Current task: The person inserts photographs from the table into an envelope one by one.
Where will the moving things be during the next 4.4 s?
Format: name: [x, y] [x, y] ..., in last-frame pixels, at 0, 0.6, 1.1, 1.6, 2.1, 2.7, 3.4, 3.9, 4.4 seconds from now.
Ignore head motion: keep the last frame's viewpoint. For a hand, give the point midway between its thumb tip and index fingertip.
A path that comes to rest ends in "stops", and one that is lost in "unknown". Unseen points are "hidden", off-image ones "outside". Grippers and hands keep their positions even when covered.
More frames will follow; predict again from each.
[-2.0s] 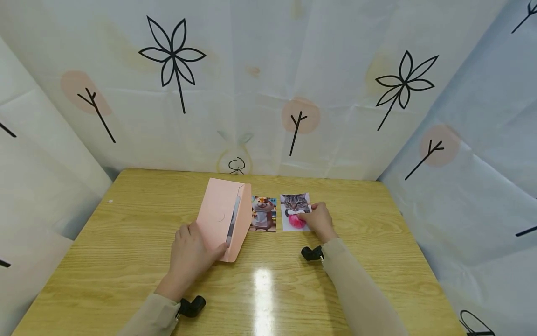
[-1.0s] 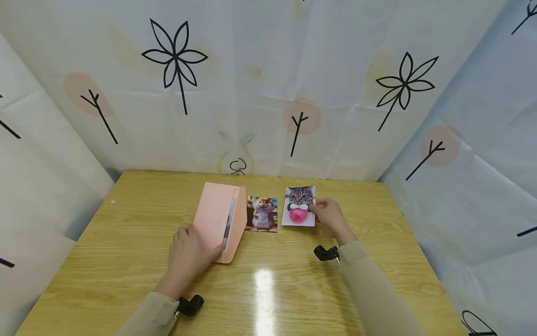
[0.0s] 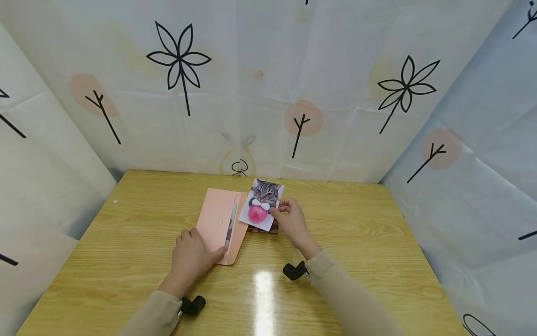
cat photo with pink ball: [262, 204] [254, 212] [249, 218] [246, 222] [244, 222] [245, 223] [245, 227] [244, 229] [242, 230]
right hand: [272, 208] [264, 215] [259, 219] [257, 224] [254, 225] [254, 226] [257, 209] [253, 210] [246, 213]

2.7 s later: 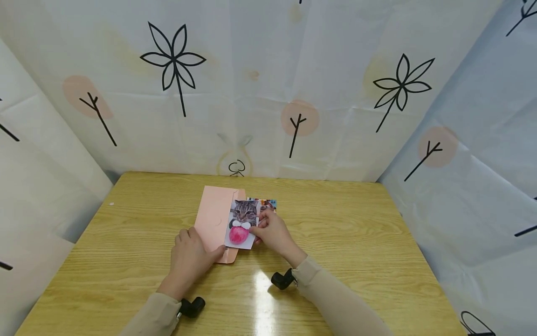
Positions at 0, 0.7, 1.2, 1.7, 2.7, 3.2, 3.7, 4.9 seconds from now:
cat photo with pink ball: [242, 224] [242, 227] [241, 230] [239, 231] [234, 232] [229, 230] stops
colorful hamster photo: [267, 205] [267, 205] [267, 205] [267, 205] [267, 205] [267, 205] [267, 205] [265, 216]
right hand: [251, 227] [254, 209] [250, 211] [243, 213] [238, 214] [262, 203] [273, 203] [269, 209]

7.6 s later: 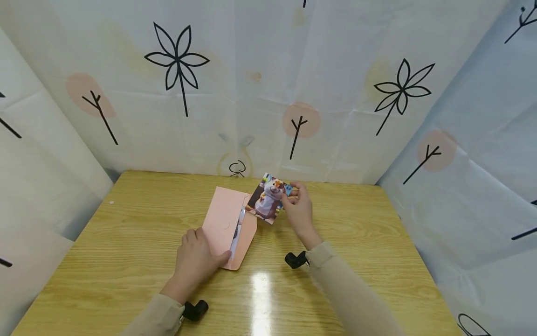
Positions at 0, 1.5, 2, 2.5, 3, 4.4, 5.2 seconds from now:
pink envelope: [227, 227] [227, 225] [227, 225] [230, 226] [230, 226] [220, 225] [213, 227]
colorful hamster photo: [268, 198] [252, 215] [248, 221] [246, 226] [243, 227] [231, 225] [222, 226]
left hand: [213, 246] [213, 244] [214, 244] [215, 245] [215, 245] [205, 242] [204, 236]
right hand: [285, 189] [259, 204] [256, 209] [252, 210] [249, 211] [265, 205] [275, 210]

